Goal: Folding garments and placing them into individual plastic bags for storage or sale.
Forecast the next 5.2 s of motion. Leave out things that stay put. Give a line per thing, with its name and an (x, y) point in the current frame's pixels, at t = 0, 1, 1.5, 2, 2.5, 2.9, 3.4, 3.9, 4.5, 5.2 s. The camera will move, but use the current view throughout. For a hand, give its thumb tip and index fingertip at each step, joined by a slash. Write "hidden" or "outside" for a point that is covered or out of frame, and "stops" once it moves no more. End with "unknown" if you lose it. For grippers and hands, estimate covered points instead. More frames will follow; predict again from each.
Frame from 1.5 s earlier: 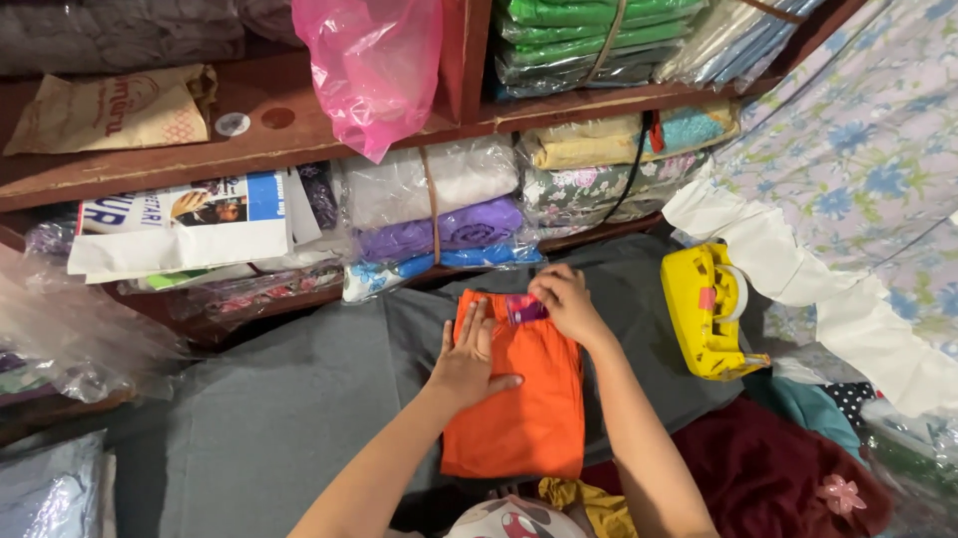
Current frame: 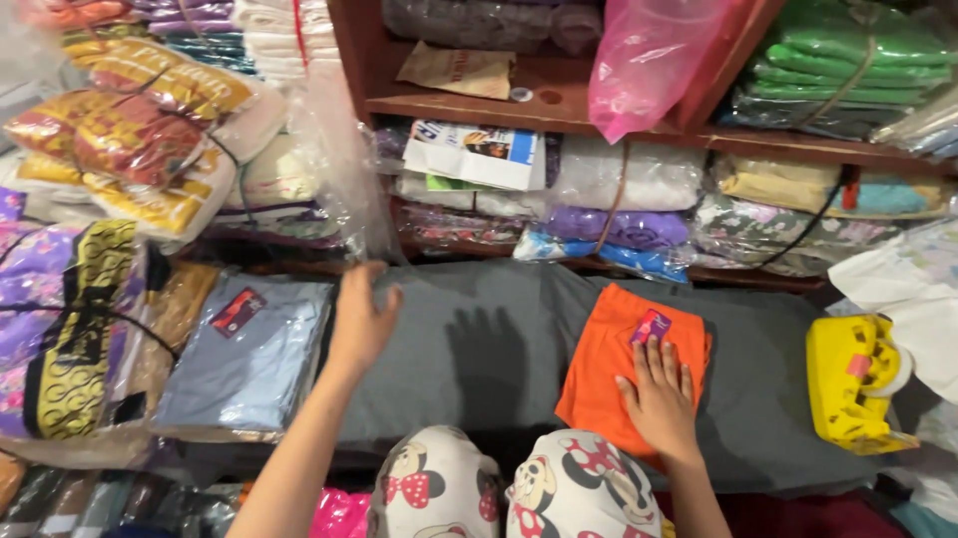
clear plastic bag: hidden (311, 168) (242, 170) (176, 273) (272, 334) (425, 328) (568, 324) (611, 338) (570, 316) (519, 306)
left hand: (395, 296)/(381, 267) (278, 183)/(285, 184) (194, 182)/(207, 193) (10, 236)/(42, 236) (169, 280)/(191, 273) (354, 273)/(362, 280) (531, 256)/(530, 260) (594, 267)/(593, 273) (494, 283)/(480, 268) (424, 247)/(419, 251)
right hand: (618, 382)/(640, 344) (350, 235)/(300, 202) (332, 173)/(312, 152) (339, 173)/(323, 153) (354, 250)/(333, 245) (487, 265)/(489, 276) (623, 278)/(615, 275) (609, 306)/(608, 274) (666, 250)/(660, 251) (647, 255)/(642, 258)

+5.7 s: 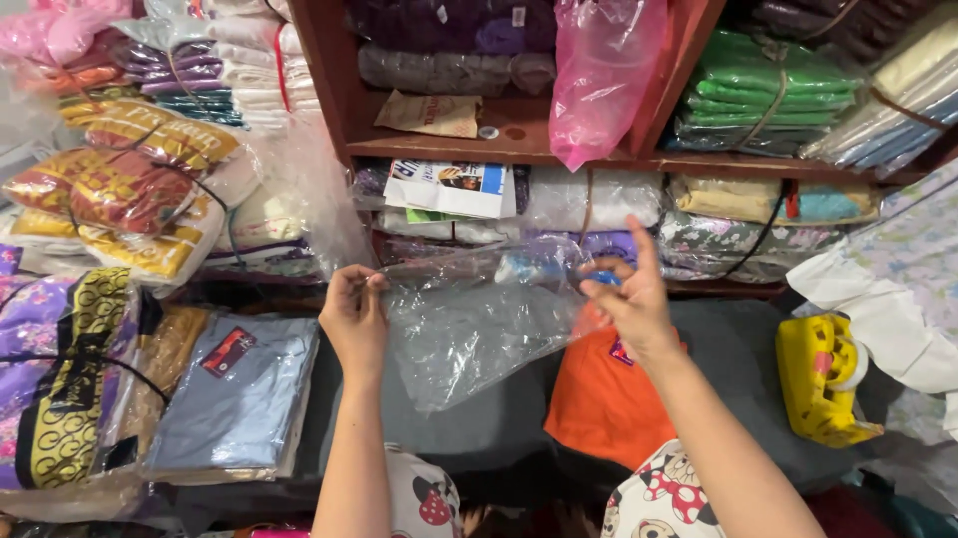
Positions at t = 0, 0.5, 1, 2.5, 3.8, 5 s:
clear plastic bag: (479, 320) (477, 339) (486, 341) (491, 330) stops
left hand: (377, 271)/(376, 280) (385, 275)/(385, 283) (392, 279)/(393, 286) (534, 354)/(518, 324) (555, 354)/(535, 302) (555, 349)/(518, 306)
right hand: (585, 286)/(628, 221) (588, 260)/(561, 272) (592, 277)/(590, 261) (560, 385)/(544, 345) (564, 382)/(560, 342) (562, 375)/(569, 353)

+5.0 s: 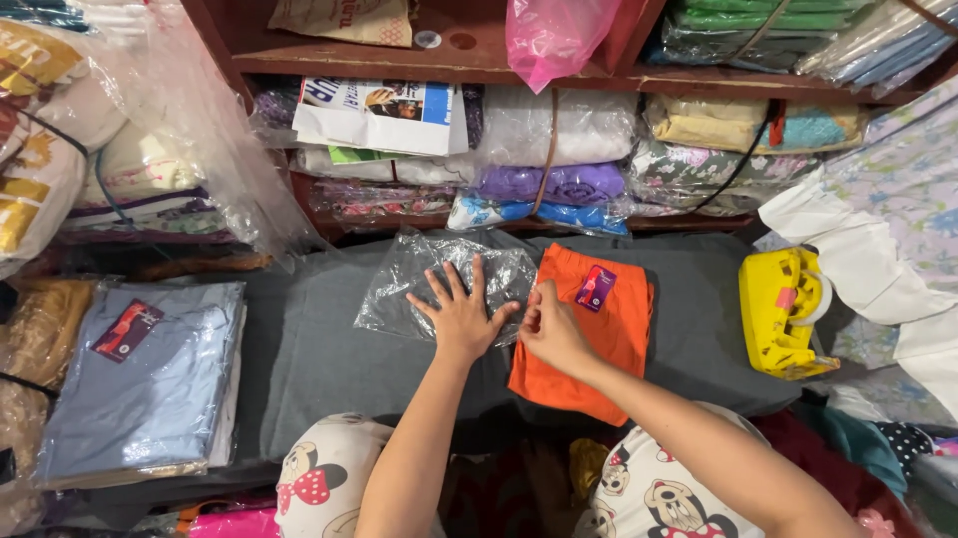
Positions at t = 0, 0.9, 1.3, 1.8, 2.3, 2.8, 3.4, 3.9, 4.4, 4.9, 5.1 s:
left hand: (519, 303)/(476, 257) (507, 298)/(471, 259) (500, 304)/(471, 260) (491, 304)/(472, 259) (500, 314)/(503, 260) (448, 289)/(419, 269) (467, 306)/(434, 269) (481, 310)/(448, 271) (482, 299)/(450, 261) (489, 333)/(493, 294) (480, 339)/(486, 300)
right hand: (527, 329)/(534, 305) (533, 331)/(535, 328) (539, 324)/(542, 314) (539, 357)/(535, 345) (536, 317)/(528, 310) (565, 308)/(550, 277) (531, 303)/(505, 280) (550, 276)/(554, 238) (549, 285)/(543, 250) (528, 286)/(523, 281) (531, 287)/(526, 279)

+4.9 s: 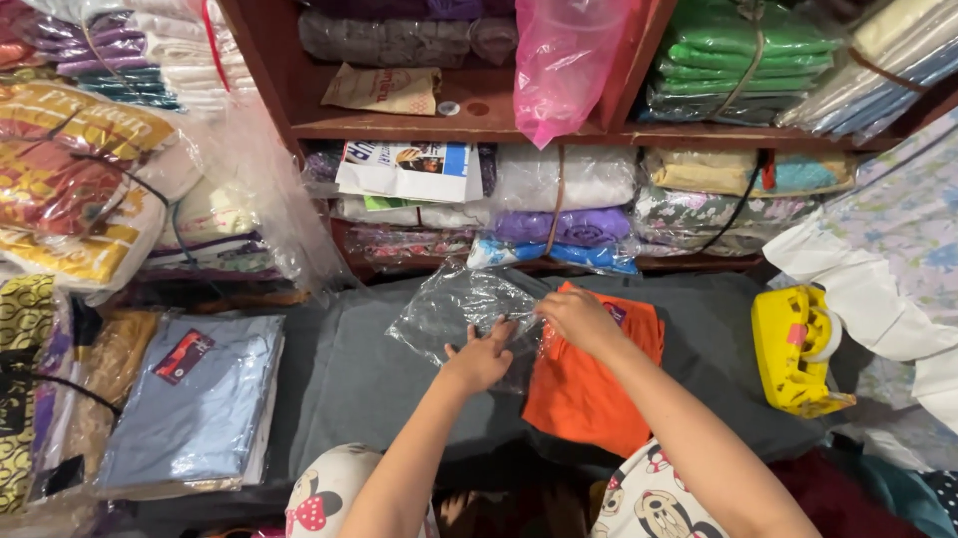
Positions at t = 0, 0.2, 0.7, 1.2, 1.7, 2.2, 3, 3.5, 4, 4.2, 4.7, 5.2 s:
clear plastic bag: (469, 318) (464, 325) (432, 338) (449, 354) (464, 384) (480, 368) (504, 349) (479, 340) (461, 333) (464, 332) (473, 327) (474, 319)
left hand: (507, 362)/(511, 326) (498, 367)/(505, 332) (474, 362)/(482, 322) (488, 340)/(504, 316) (391, 280)/(385, 291) (406, 285)/(407, 291) (379, 273)/(401, 294) (400, 277)/(408, 295) (390, 275)/(401, 290) (391, 276)/(404, 289) (392, 273)/(406, 287) (392, 282)/(402, 290)
right hand: (544, 318)/(539, 314) (547, 320)/(542, 313) (517, 328)/(516, 310) (529, 324)/(527, 315) (553, 334)/(546, 327) (580, 323)/(575, 313) (597, 283)/(595, 258) (576, 289)/(576, 274) (558, 292)/(542, 300) (547, 277)/(534, 286) (549, 278)/(561, 278) (559, 276)/(549, 250)

